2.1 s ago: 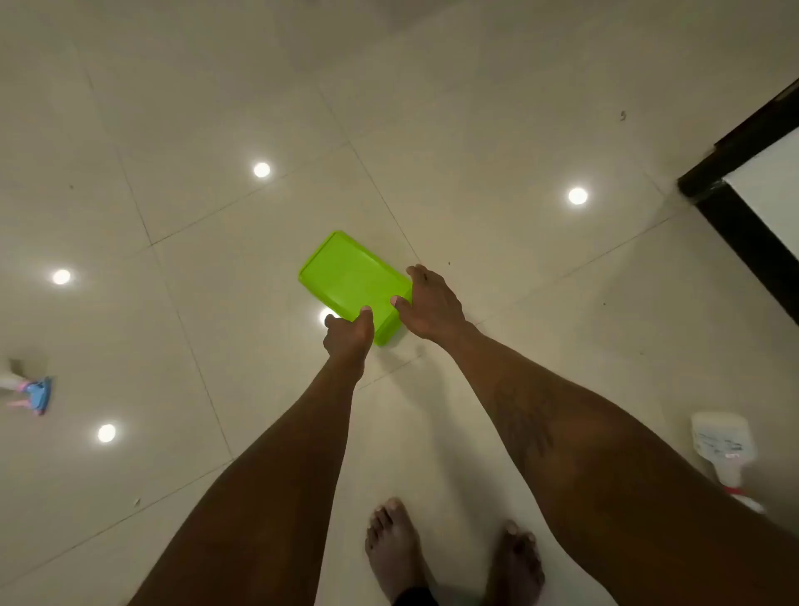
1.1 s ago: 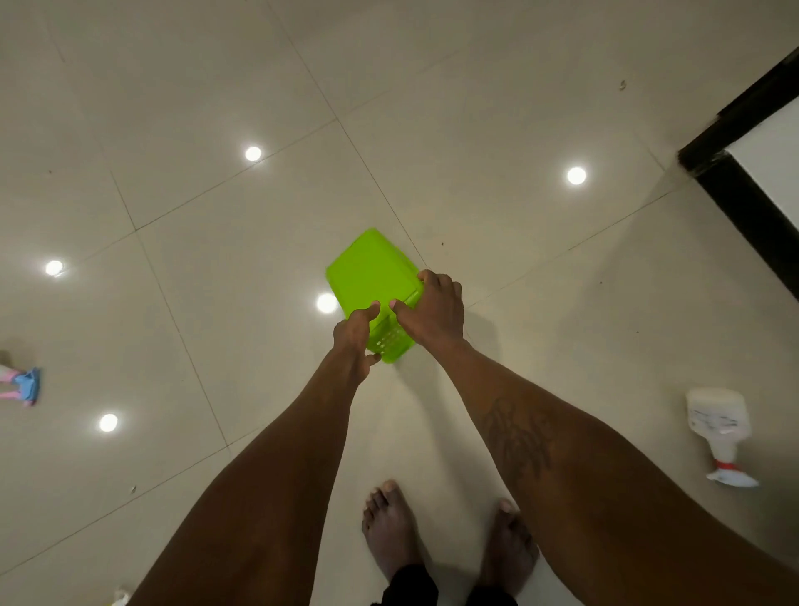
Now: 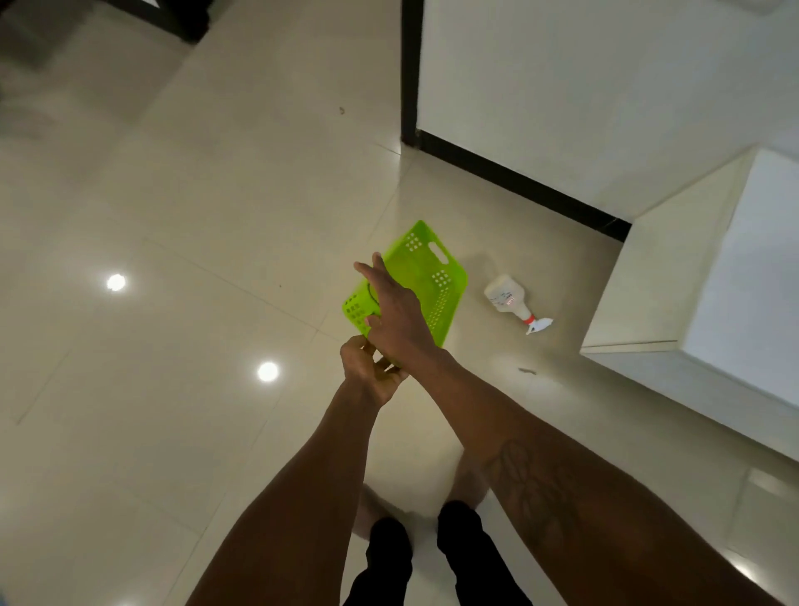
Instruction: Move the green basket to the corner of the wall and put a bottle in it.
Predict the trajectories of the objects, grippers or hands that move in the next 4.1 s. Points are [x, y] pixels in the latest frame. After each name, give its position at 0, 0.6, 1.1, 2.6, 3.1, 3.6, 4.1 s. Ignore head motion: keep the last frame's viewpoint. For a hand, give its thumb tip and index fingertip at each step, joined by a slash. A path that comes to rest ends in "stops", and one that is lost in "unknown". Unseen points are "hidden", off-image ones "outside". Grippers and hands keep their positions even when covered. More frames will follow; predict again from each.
green plastic basket: [415, 280] [533, 259] [571, 229] [556, 253] stops
spray bottle with white head and red collar: [512, 300] [512, 300] [512, 300] [512, 300] [512, 300] [512, 300] [498, 316]
left hand: [376, 340]/[392, 329] [496, 278]/[488, 280] [529, 240]/[528, 232] [527, 262]/[522, 249] [519, 310]/[524, 284] [492, 309]/[512, 286] [487, 321]/[502, 288]
right hand: [380, 326]/[363, 269] [508, 316]/[474, 287] [582, 274]/[601, 257] [573, 297]/[582, 287] [524, 323]/[532, 300] [520, 322]/[525, 307] [523, 318]/[525, 306]

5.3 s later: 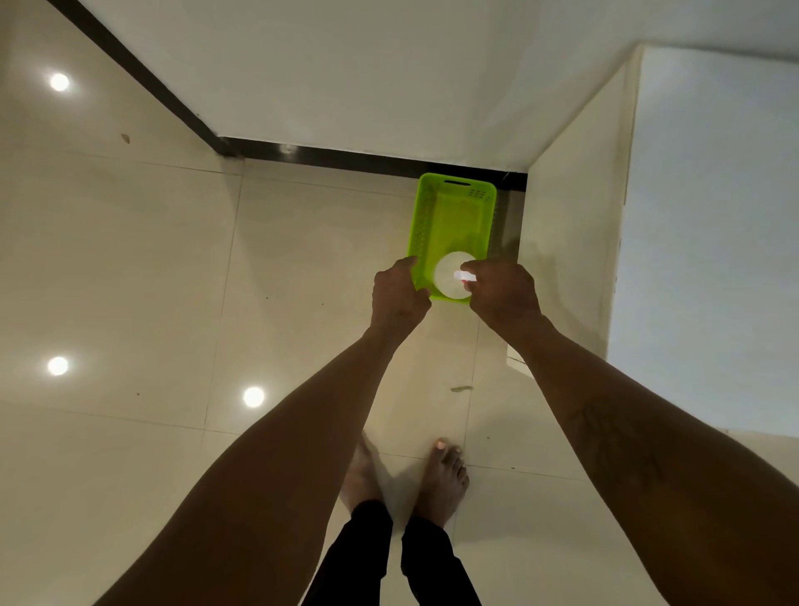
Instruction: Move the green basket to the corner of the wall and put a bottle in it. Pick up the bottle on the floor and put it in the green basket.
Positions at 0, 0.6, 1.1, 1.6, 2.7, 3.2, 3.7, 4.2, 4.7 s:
left hand: [428, 295]/[411, 263] [439, 291]/[425, 261] [436, 293]/[421, 261] [440, 297]/[427, 266] [447, 289]/[429, 254] [441, 262]/[407, 215] [233, 191]/outside unknown
right hand: [470, 284]/[463, 271] [464, 284]/[458, 270] [467, 285]/[463, 274] [466, 266]/[470, 248] [466, 275]/[476, 278] [449, 260]/[486, 202] [322, 257]/outside unknown

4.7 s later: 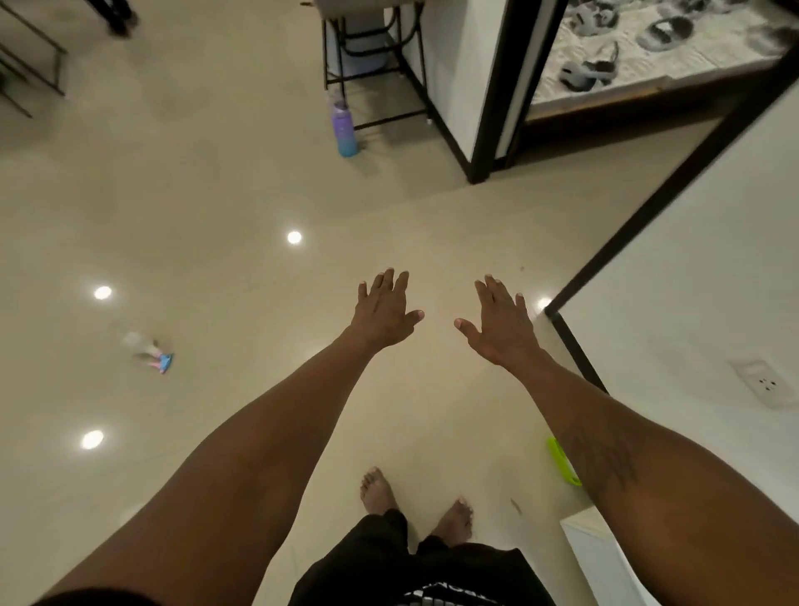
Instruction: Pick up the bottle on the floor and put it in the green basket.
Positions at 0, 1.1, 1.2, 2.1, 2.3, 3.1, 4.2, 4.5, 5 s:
spray bottle with blue and pink head: [144, 349] [144, 349] [144, 349] [144, 349] [144, 349] [144, 349] [138, 348] [117, 342] [75, 308]
left hand: [417, 309]/[397, 270] [177, 243]/[142, 232] [155, 245]/[121, 237] [5, 265]/outside outside [116, 336]/[108, 348] [137, 354]/[144, 361] [112, 345]/[114, 350] [64, 311]/[63, 310]
right hand: [456, 317]/[478, 281] [227, 219]/[225, 189] [205, 218]/[203, 189] [41, 236]/[41, 214] [23, 248]/[25, 227] [117, 334]/[126, 322] [141, 353]/[149, 351] [112, 337]/[125, 340] [54, 299]/[66, 302]

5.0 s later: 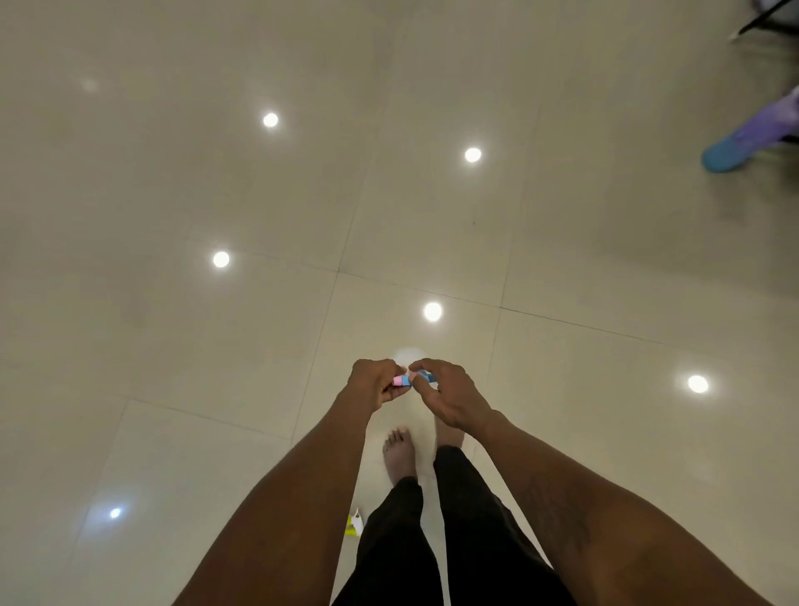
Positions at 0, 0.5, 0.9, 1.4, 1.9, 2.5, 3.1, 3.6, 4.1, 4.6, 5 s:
spray bottle with blue and pink head: [409, 367] [511, 424] [692, 559] outside outside outside outside outside outside outside outside
left hand: [403, 377]/[404, 377] [501, 412]/[502, 419] [683, 578]/[678, 522] outside outside outside outside outside outside outside outside
right hand: [415, 379]/[415, 371] [530, 444]/[529, 433] [733, 600]/[728, 583] outside outside outside outside outside outside outside outside

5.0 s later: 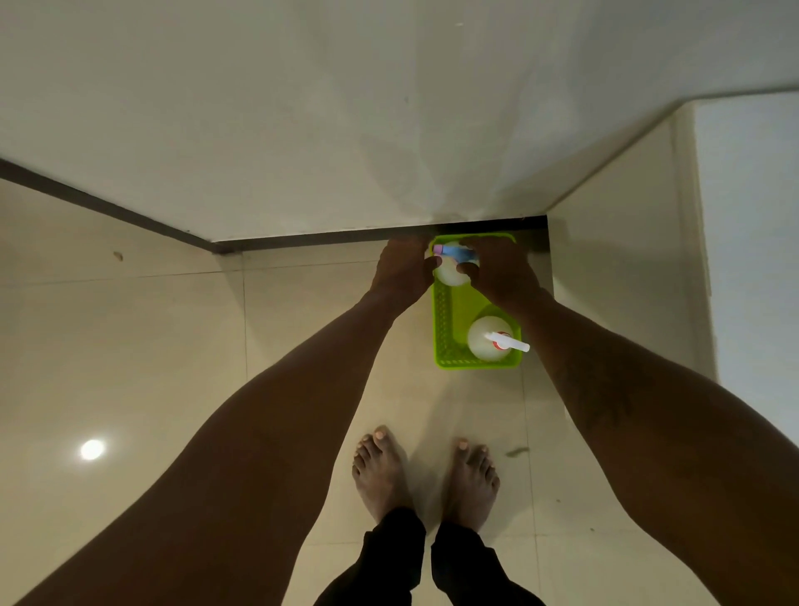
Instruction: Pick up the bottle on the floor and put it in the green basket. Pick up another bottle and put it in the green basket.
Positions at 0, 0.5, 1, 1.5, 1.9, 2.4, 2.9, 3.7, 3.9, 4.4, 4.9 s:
left hand: [435, 263]/[429, 243] [422, 324]/[385, 266] unknown
right hand: [462, 271]/[468, 246] [472, 336]/[480, 268] unknown

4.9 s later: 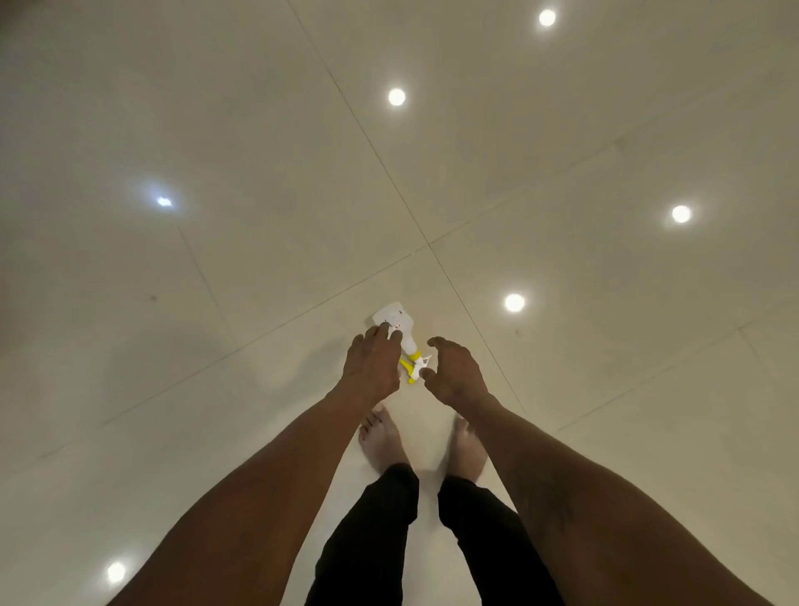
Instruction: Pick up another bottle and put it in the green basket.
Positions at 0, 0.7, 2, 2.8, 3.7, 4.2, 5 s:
spray bottle with yellow trigger: [398, 330] [401, 339] [474, 302] outside outside outside outside
left hand: [395, 372]/[395, 337] [385, 341]/[398, 320] [466, 341]/[475, 274] outside outside outside outside
right hand: [423, 372]/[431, 345] [410, 358]/[419, 343] [514, 369]/[524, 297] outside outside outside outside

